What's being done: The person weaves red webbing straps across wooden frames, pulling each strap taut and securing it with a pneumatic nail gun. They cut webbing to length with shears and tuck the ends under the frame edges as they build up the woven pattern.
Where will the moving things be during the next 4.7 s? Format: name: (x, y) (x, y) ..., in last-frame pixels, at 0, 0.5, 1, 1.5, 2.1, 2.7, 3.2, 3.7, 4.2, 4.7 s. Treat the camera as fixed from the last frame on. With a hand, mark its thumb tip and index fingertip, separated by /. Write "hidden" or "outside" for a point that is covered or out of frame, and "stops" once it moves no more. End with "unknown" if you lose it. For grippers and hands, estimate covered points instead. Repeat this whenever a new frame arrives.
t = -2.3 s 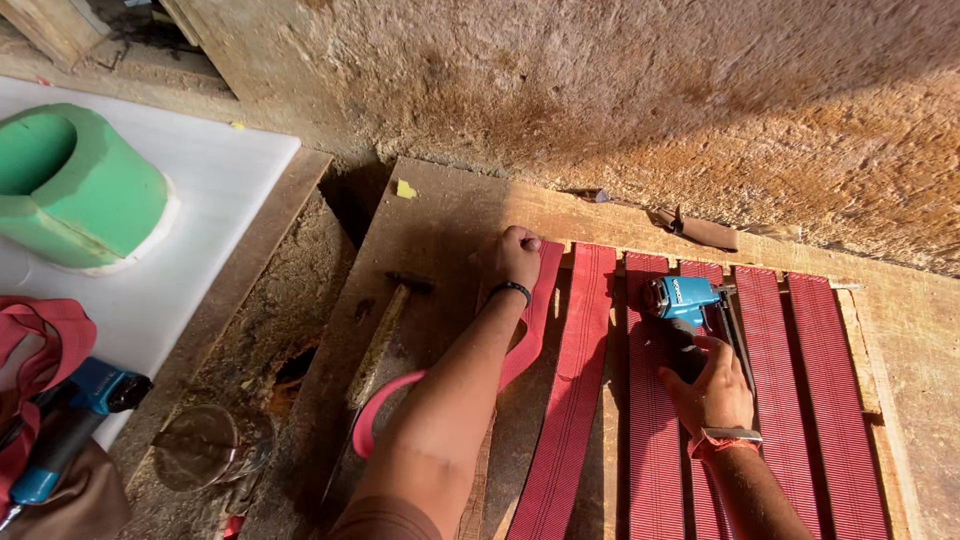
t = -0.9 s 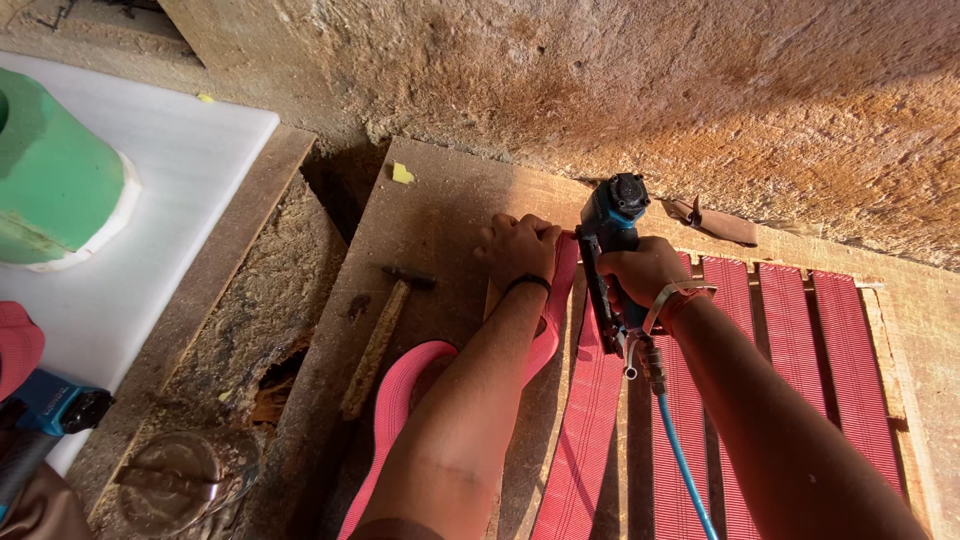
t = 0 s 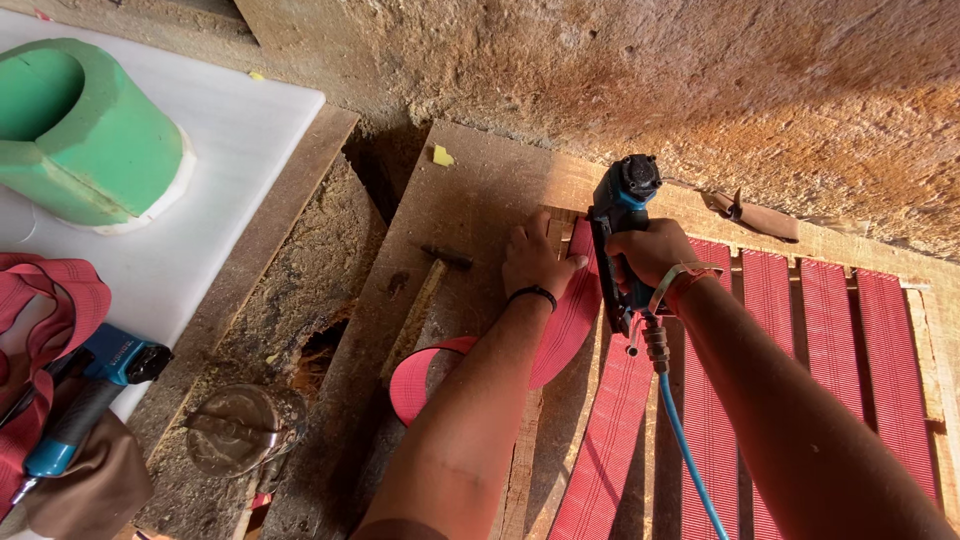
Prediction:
blue pneumatic staple gun: (624, 222) (616, 219) (613, 215) (658, 223) (678, 257) (780, 525) outside stops
red webbing strap: (564, 330) (564, 332) (565, 325) (570, 321) (564, 325) (511, 458) outside outside stops
red webbing strap: (612, 428) (612, 428) (612, 428) (612, 428) (612, 428) (612, 428) (612, 428) (600, 527) outside outside
left hand: (584, 261)/(542, 216) (583, 261)/(541, 216) (580, 260)/(541, 215) (580, 261)/(544, 215) (577, 262)/(540, 216) (460, 532)/(431, 508) outside (603, 454)/(564, 450) outside outside
right hand: (612, 243)/(614, 255) (601, 241)/(605, 254) (599, 242)/(606, 256) (640, 244)/(643, 254) (652, 280)/(656, 284) outside/(748, 489) outside outside outside outside

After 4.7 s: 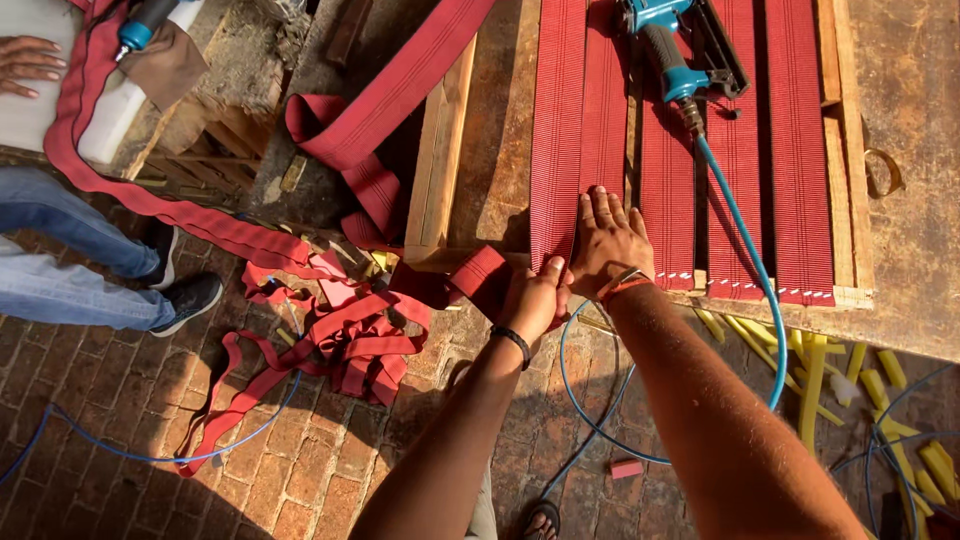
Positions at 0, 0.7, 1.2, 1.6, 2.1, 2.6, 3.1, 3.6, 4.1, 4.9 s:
red webbing strap: (557, 127) (551, 128) (559, 140) (556, 105) (551, 74) (552, 100) (553, 131) (548, 151) (554, 157) (556, 108)
left hand: (559, 257)/(568, 282) (547, 283)/(543, 305) (556, 317)/(552, 333) (554, 302)/(552, 323) (546, 285)/(550, 312) (552, 295)/(547, 312) (555, 315)/(550, 334) (549, 304)/(547, 327) (554, 299)/(557, 325) (556, 313)/(546, 341)
right hand: (562, 283)/(587, 188) (569, 289)/(589, 186) (585, 223)/(601, 156) (555, 287)/(578, 204) (559, 273)/(573, 192) (557, 287)/(575, 200) (634, 182)/(664, 143) (600, 248)/(603, 210) (600, 258)/(603, 212) (608, 242)/(608, 211)

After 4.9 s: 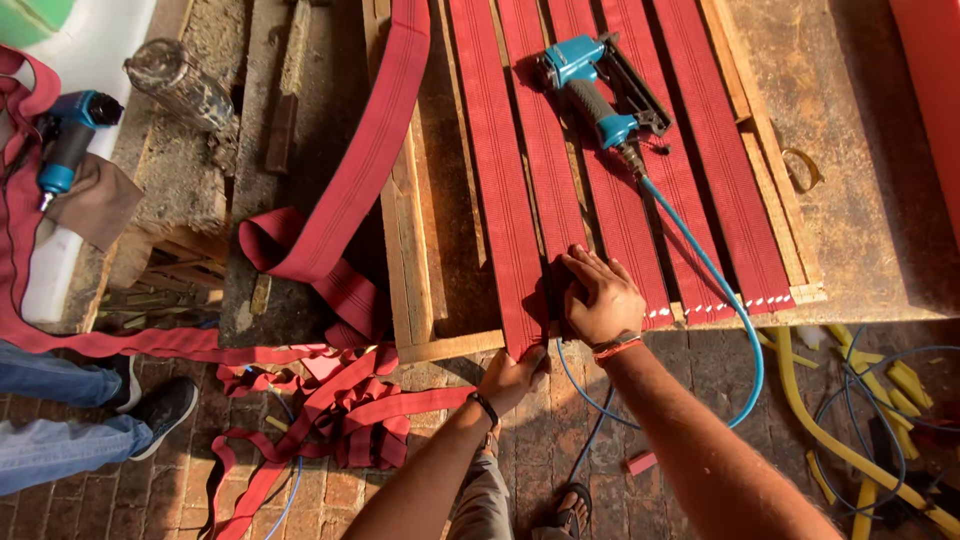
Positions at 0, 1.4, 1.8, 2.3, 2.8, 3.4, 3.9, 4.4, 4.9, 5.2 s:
blue pneumatic staple gun: (600, 87) (589, 369) (572, 366) (554, 370) (583, 366) (580, 215) (601, 192) stops
red webbing strap: (363, 165) (363, 165) (363, 165) (363, 165) (363, 165) (363, 165) (363, 165) (379, 119) (398, 135) (416, 178)
red webbing strap: (499, 165) (503, 204) (507, 208) (509, 205) (507, 207) (473, 89) stops
left hand: (543, 349)/(540, 376) (561, 343)/(562, 370) (566, 344)/(562, 374) (569, 352)/(566, 378) (568, 345)/(575, 364) (487, 375)/(476, 367) (376, 319)/(375, 308) (357, 249)/(321, 204) (416, 361)/(416, 346) (422, 400)/(404, 389)
right hand: (577, 277)/(569, 248) (597, 395)/(603, 402) (579, 392)/(592, 399) (565, 391)/(584, 392) (589, 391)/(607, 402) (587, 261)/(592, 206) (515, 279)/(507, 228) (498, 295)/(513, 235) (494, 287)/(509, 226) (474, 281)/(494, 219)

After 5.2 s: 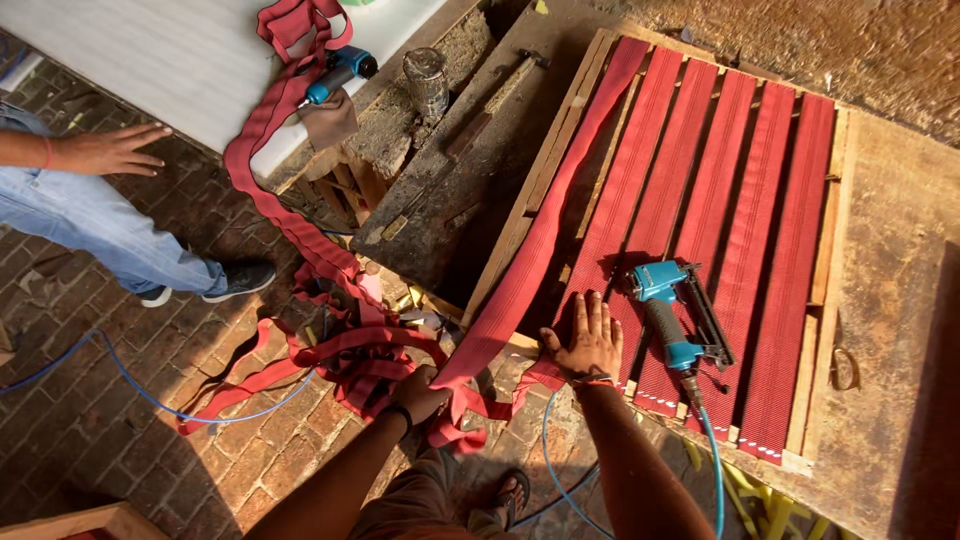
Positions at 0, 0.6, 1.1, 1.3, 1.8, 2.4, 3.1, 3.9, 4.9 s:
blue pneumatic staple gun: (675, 312) (675, 312) (675, 312) (675, 312) (675, 312) (675, 312) (675, 312) (675, 312) (586, 405)
red webbing strap: (543, 233) (557, 215) (575, 191) (577, 188) (590, 210) (589, 211) (582, 215) (552, 262) (567, 264)
left hand: (451, 394)/(441, 378) (540, 271)/(533, 245) (580, 258)/(566, 227) (580, 256)/(571, 222) (587, 225)/(569, 215) (580, 251)/(580, 259) (564, 288)/(566, 310) (517, 387)/(517, 400) (528, 395)/(528, 402)
right hand: (544, 328)/(583, 291) (551, 341)/(594, 306) (555, 350)/(599, 311) (555, 350)/(599, 313) (542, 350)/(593, 309) (530, 378)/(583, 318) (547, 364)/(583, 300) (534, 369)/(580, 297) (575, 430)/(590, 433)

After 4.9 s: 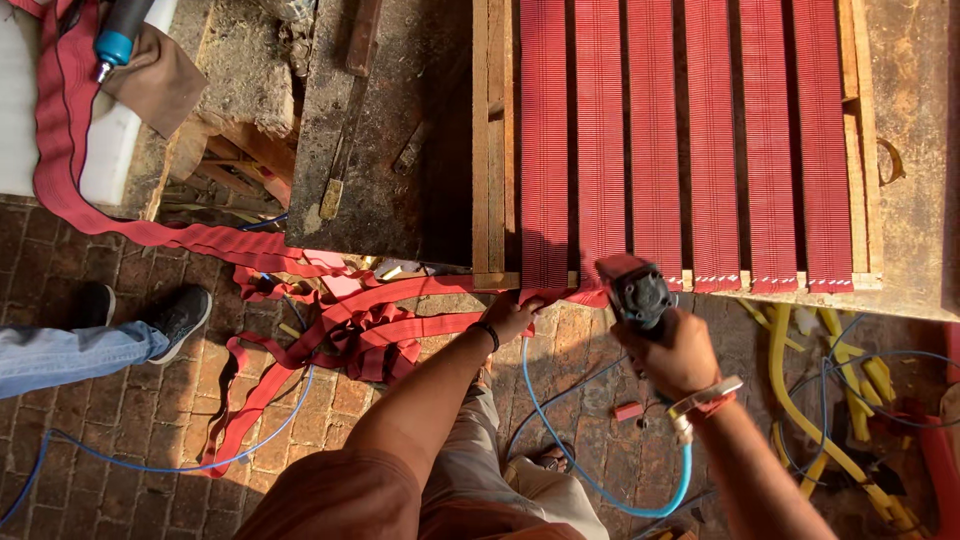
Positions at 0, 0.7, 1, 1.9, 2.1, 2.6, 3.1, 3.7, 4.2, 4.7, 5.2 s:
blue pneumatic staple gun: (639, 307) (593, 329) (574, 325) (602, 328) (651, 337) (847, 215) (778, 172) stops
red webbing strap: (543, 143) (554, 150) (556, 147) (548, 143) (541, 143) (503, 79) stops
red webbing strap: (602, 143) (602, 143) (602, 143) (602, 143) (602, 143) (602, 143) (602, 143) (602, 143) (570, 88) (565, 65) (584, 42)
metal shears: (890, 159) (890, 159) (890, 159) (890, 159) (890, 159) (890, 159) (853, 115) (855, 114) (696, 271) (626, 258) (602, 262)
left hand: (542, 299)/(543, 304) (546, 301)/(549, 299) (550, 299)/(542, 313) (549, 296)/(550, 300) (534, 306)/(522, 315) (646, 231)/(632, 188) (646, 239)/(609, 178) (538, 294)/(525, 290) (549, 273)/(526, 278) (552, 276)/(541, 276) (556, 298)/(535, 298)
right hand: (622, 327)/(636, 322) (579, 347)/(579, 344) (560, 346)/(560, 345) (587, 346)/(588, 346) (623, 353)/(634, 350) (794, 261)/(789, 205) (837, 165)/(834, 150) (826, 154)/(824, 168) (745, 296)/(743, 297) (662, 284)/(676, 271) (635, 276)/(642, 269)

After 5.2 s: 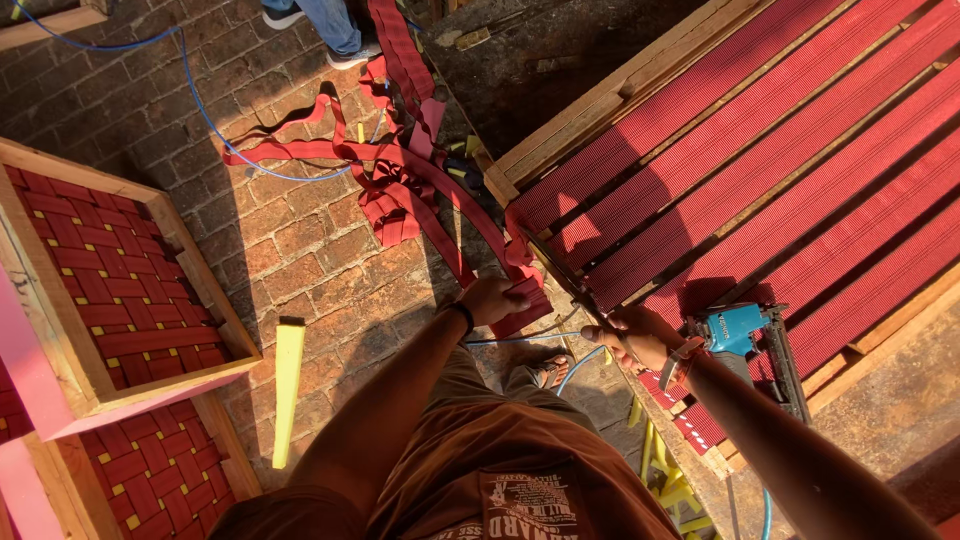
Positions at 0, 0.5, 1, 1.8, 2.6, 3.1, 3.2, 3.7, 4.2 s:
blue pneumatic staple gun: (747, 353) (747, 353) (747, 353) (747, 353) (747, 353) (747, 353) (747, 353) (756, 428) (681, 401)
red webbing strap: (660, 117) (651, 147) (664, 145) (721, 88) stops
metal shears: (578, 297) (592, 317) (566, 291) (638, 256) (601, 141) (606, 72) (605, 61) (591, 89) (591, 89)
bunch of loose red webbing: hidden hidden hidden (454, 219) outside (672, 59) (665, 71) (585, 78) (585, 78)
left hand: (529, 298)/(518, 287) (520, 246)/(507, 235) (513, 258)/(505, 265) (489, 182)/(490, 191) outside outside outside (624, 226)/(636, 219) (574, 361)/(601, 358)
right hand: (587, 334)/(599, 341) (607, 373)/(614, 377) (568, 337)/(587, 344) (609, 293)/(598, 306) (559, 207)/(559, 225) (558, 122)/(570, 130) (551, 126)/(565, 126) (699, 408)/(732, 393) (658, 425)/(707, 425)

